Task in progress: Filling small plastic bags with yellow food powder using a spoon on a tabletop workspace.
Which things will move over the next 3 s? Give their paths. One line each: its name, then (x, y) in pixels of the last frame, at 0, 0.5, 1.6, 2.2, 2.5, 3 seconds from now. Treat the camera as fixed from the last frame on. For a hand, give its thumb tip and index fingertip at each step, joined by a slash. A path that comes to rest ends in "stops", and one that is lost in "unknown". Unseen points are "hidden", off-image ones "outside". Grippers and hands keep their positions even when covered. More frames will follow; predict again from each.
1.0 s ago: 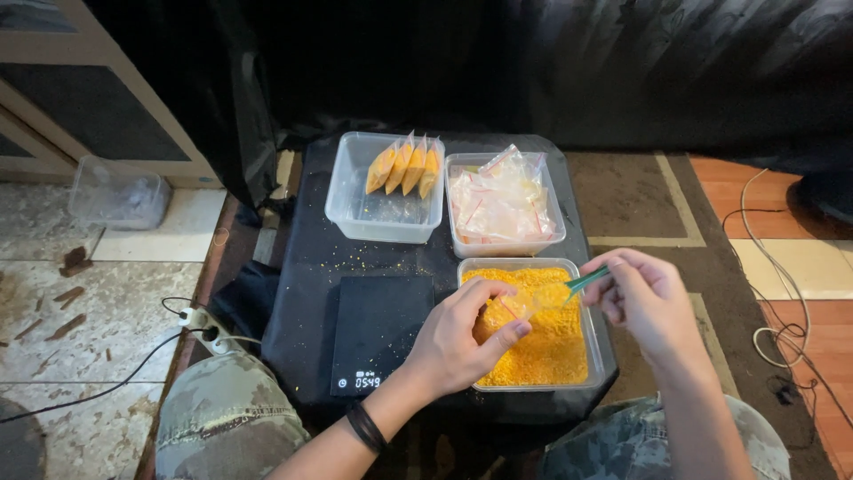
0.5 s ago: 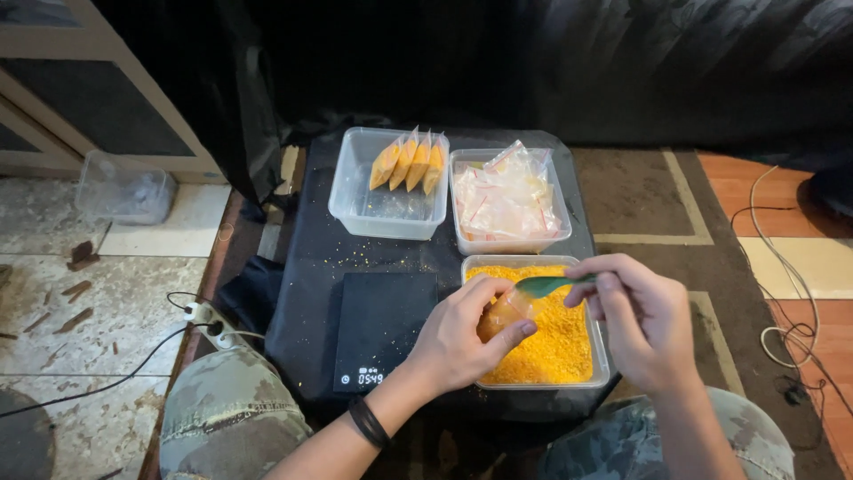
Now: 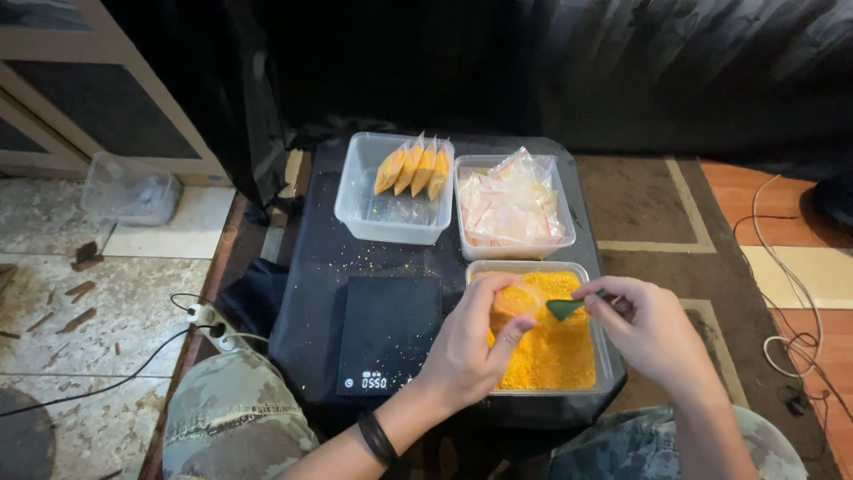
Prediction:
small clear bag of yellow powder: (514, 304) (512, 302) (543, 301) (545, 317) (546, 316) (556, 304)
left hand: (534, 325)/(524, 287) (533, 319)/(514, 293) (535, 330)/(517, 320) (510, 330)/(536, 286) (504, 330)/(534, 286) (502, 312)/(506, 285)
right hand: (590, 299)/(573, 303) (527, 342)/(535, 289) (544, 305)/(532, 285) (530, 324)/(535, 320) (532, 321)/(544, 328) (545, 309)/(542, 316)

